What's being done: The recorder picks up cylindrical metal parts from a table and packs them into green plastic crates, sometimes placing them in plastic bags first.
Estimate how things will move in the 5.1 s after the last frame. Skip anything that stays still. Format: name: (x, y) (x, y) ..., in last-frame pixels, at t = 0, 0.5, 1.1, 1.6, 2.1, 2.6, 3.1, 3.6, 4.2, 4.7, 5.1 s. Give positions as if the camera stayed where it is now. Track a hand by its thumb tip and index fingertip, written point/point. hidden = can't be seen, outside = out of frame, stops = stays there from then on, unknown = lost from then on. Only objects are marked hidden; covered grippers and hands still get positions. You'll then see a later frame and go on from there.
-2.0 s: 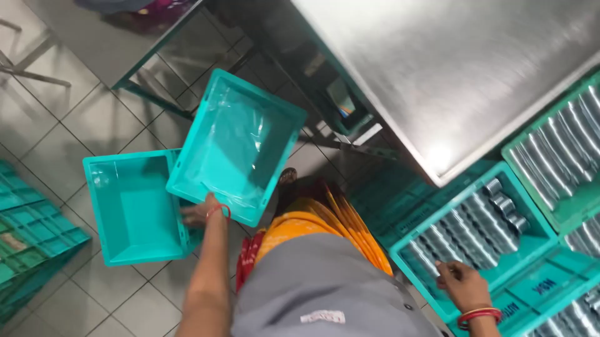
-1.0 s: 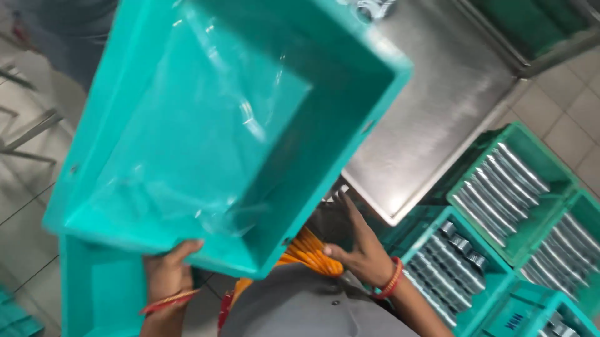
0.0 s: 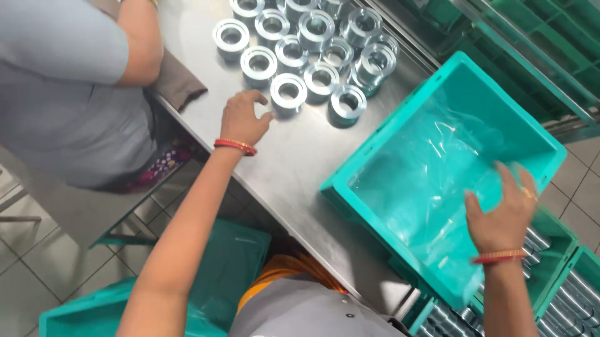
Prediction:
green plastic crate with clear liner: (442, 178) (442, 178) (442, 178) (442, 178) (442, 178) (442, 178) (442, 178) (455, 139) (445, 141) stops
stacked pair of grooved metal cylinders: (321, 81) (321, 81) (327, 70) (420, 94) (364, 185) (373, 175) stops
stacked pair of grooved metal cylinders: (260, 66) (260, 66) (258, 76) (293, 76) (366, 80) (396, 169) (374, 161) (395, 150) (390, 152) stops
stacked pair of grooved metal cylinders: (373, 66) (373, 66) (373, 66) (373, 66) (373, 66) (373, 66) (373, 66) (373, 66) (365, 54) (370, 54) (450, 89)
stacked pair of grooved metal cylinders: hidden hidden (294, 48) (294, 48) (294, 48) (294, 48) (294, 48) (294, 48) (287, 57) (341, 84) (344, 86)
left hand: (274, 116)/(265, 104) (279, 108)/(278, 58) (271, 92)/(270, 66) (297, 101)/(318, 70) (372, 101)/(377, 59) (404, 169)/(402, 146) (360, 151)/(360, 114) (368, 163)/(365, 133) (293, 76)/(303, 45) (340, 104)/(356, 79) (343, 107)/(367, 91)
right hand: (467, 195)/(497, 166) (312, 94)/(289, 22) (311, 83)/(303, 46) (422, 98)/(437, 58) (381, 194)/(383, 189) (424, 151)/(400, 155) (395, 160)/(394, 163) (402, 159)/(411, 141) (365, 80)/(336, 44) (369, 63)/(384, 25) (447, 80)/(471, 57)

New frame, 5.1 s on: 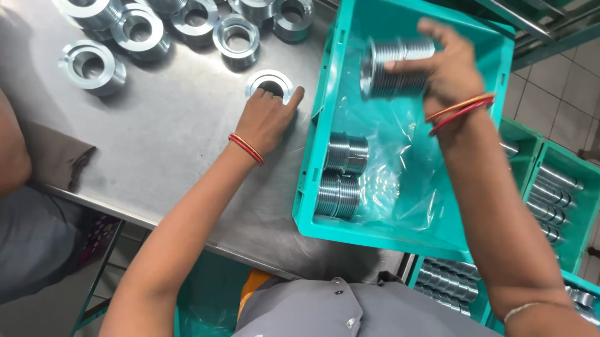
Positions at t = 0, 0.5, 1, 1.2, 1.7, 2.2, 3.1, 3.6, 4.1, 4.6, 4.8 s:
stacked pair of grooved metal cylinders: (397, 67) (353, 109) (356, 111) (356, 111) (356, 111) (356, 111) (351, 113) (349, 111) (347, 110) stops
stacked pair of grooved metal cylinders: (269, 91) (290, 48) (392, 71) (372, 75) (355, 67) stops
stacked pair of grooved metal cylinders: hidden hidden hidden hidden hidden hidden hidden (184, 11) outside (282, 62) (340, 101)
stacked pair of grooved metal cylinders: hidden hidden hidden hidden hidden hidden hidden (128, 28) (125, 16) (158, 81) (164, 94)
left hand: (279, 116)/(299, 88) (305, 69)/(290, 24) (401, 59)/(392, 33) (381, 53)/(368, 40) (363, 151)/(368, 114) (336, 138)/(333, 145) (329, 125)/(332, 130) (140, 55)/(95, 3) (151, 48)/outside (179, 107)/(188, 61) (186, 118)/(194, 91)
right hand: (392, 62)/(413, 14) (355, 98)/(356, 94) (425, 42)/(395, 52) (386, 43)/(375, 45) (368, 91)/(373, 77) (353, 150)/(355, 157) (363, 137)/(361, 124) (211, 80)/(156, 21) (196, 26)/outside unknown

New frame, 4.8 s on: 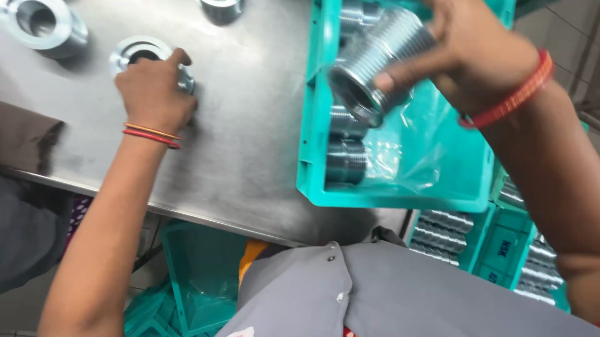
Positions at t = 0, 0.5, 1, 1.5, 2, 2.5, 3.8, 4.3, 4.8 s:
stacked pair of grooved metal cylinders: (382, 66) (396, 175) (392, 170) stops
stacked pair of grooved metal cylinders: (150, 66) (404, 91) (405, 127) (385, 123) (388, 116) (396, 122) stops
stacked pair of grooved metal cylinders: hidden hidden (189, 0) (189, 0) (189, 0) (189, 0) (207, 3) (463, 5) (425, 74)
stacked pair of grooved metal cylinders: hidden hidden (307, 107) (307, 107) (307, 107) (114, 55) outside (203, 45) outside
left hand: (178, 93)/(184, 60) (419, 112)/(420, 58) (427, 104)/(413, 94) (435, 108)/(402, 107) (424, 125)/(416, 124) (170, 80)/(122, 49) (153, 16)/outside (211, 61)/(172, 14) (367, 5)/outside
right hand: (388, 82)/(372, 32) (396, 157)/(391, 152) (437, 100)/(410, 107) (398, 116)/(393, 113) (391, 118)/(408, 98) (344, 81)/(345, 35) (202, 38)/outside (426, 39)/outside (403, 70)/(404, 67)

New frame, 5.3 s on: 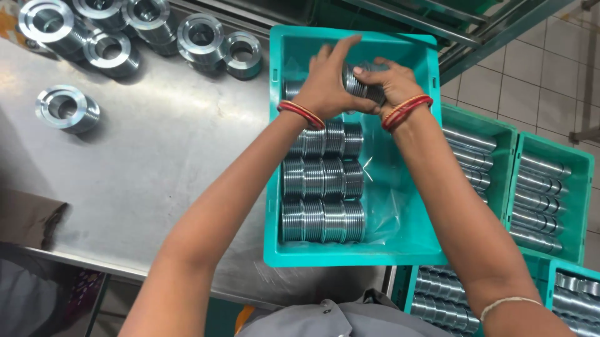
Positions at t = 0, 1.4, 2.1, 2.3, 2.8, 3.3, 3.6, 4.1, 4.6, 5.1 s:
stacked pair of grooved metal cylinders: (361, 84) (341, 94) stops
stacked pair of grooved metal cylinders: (202, 41) (201, 76) (387, 203) (386, 213) (380, 216) stops
grooved metal cylinder: (67, 109) (148, 115) (171, 130) (192, 128) (382, 164) (375, 171) (369, 173) stops
stacked pair of grooved metal cylinders: (153, 22) (153, 22) (153, 22) (153, 22) (153, 22) (153, 22) (153, 22) (147, 10) (167, 42) (239, 79)
stacked pair of grooved metal cylinders: hidden hidden hidden hidden hidden hidden hidden (44, 12) (54, 18) (56, 19)
left hand: (368, 105)/(352, 38) (162, 124)/(122, 89) (187, 139)/(154, 117) (211, 139)/(178, 107) (377, 191)/(372, 140) (301, 86)/(280, 49) (105, 61)/(79, 29) (116, 75)/(94, 23) (122, 76)/(113, 52) (121, 74)/(104, 27)
right hand: (359, 68)/(370, 58) (205, 89)/(190, 41) (378, 215)/(400, 175) (372, 214)/(398, 188) (406, 162)/(396, 161) (379, 151)/(375, 156) (356, 144)/(364, 122) (173, 36)/outside (181, 62)/(141, 22) (239, 105)/(236, 28)

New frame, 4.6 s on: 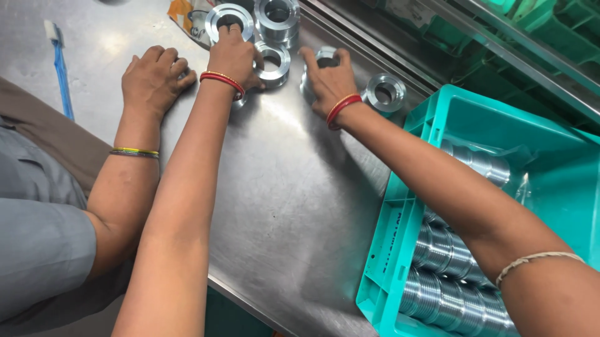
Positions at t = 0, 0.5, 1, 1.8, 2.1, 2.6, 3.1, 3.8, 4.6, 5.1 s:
stacked pair of grooved metal cylinders: (321, 73) (439, 153) (592, 247) (516, 228) stops
grooved metal cylinder: (271, 64) (271, 64) (271, 64) (271, 64) (271, 64) (331, 145) (581, 302) (510, 271) (517, 275) (517, 275)
stacked pair of grooved metal cylinders: (229, 25) (230, 26) (223, 30) (274, 83) (293, 116) (293, 130) (295, 128) (386, 170) (599, 213) (514, 181)
left hand: (259, 89)/(262, 66) (259, 87)/(265, 42) (248, 89)/(261, 42) (294, 127)/(301, 109) (303, 143)/(318, 120) (298, 154)/(305, 102) (302, 142)/(291, 102) (391, 180)/(379, 137) (484, 225)/(513, 159) (439, 226)/(472, 158)
right hand: (322, 93)/(305, 50) (429, 179)/(445, 98) (565, 258)/outside (512, 219)/(518, 212) (390, 190)/(392, 163) (335, 160)/(335, 153) (549, 298)/(566, 270) (502, 255)/(513, 249) (558, 197)/(564, 188) (513, 158)/(514, 158)

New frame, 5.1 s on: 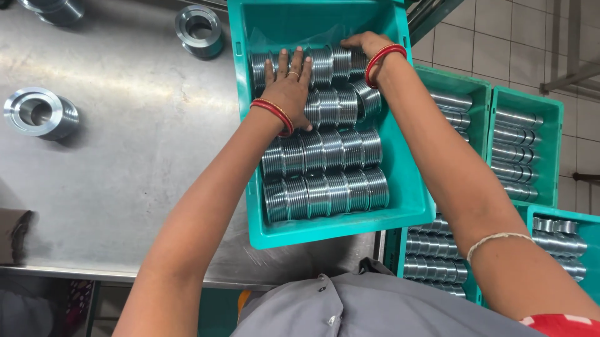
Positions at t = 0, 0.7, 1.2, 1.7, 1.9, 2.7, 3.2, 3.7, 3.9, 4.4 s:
grooved metal cylinder: (41, 114) (41, 114) (54, 112) (288, 136) (371, 169) (393, 181) (398, 189) (402, 189) (398, 187) (402, 193)
left hand: (308, 132)/(307, 56) (310, 115)/(311, 54) (84, 126)/(51, 115) (268, 132)/(273, 125) (363, 162)/(371, 162) (405, 217)/(387, 152) (410, 204)/(396, 169) (399, 207)/(390, 184) (390, 208)/(388, 182) (323, 209)/(318, 146)
right hand: (344, 41)/(355, 41) (369, 98)/(376, 91) (349, 133)/(354, 103) (341, 166)/(336, 105) (379, 177)/(370, 147) (402, 170)/(407, 158) (405, 182)/(409, 175) (428, 178)/(431, 168) (422, 158)/(418, 150) (368, 148)/(392, 119)

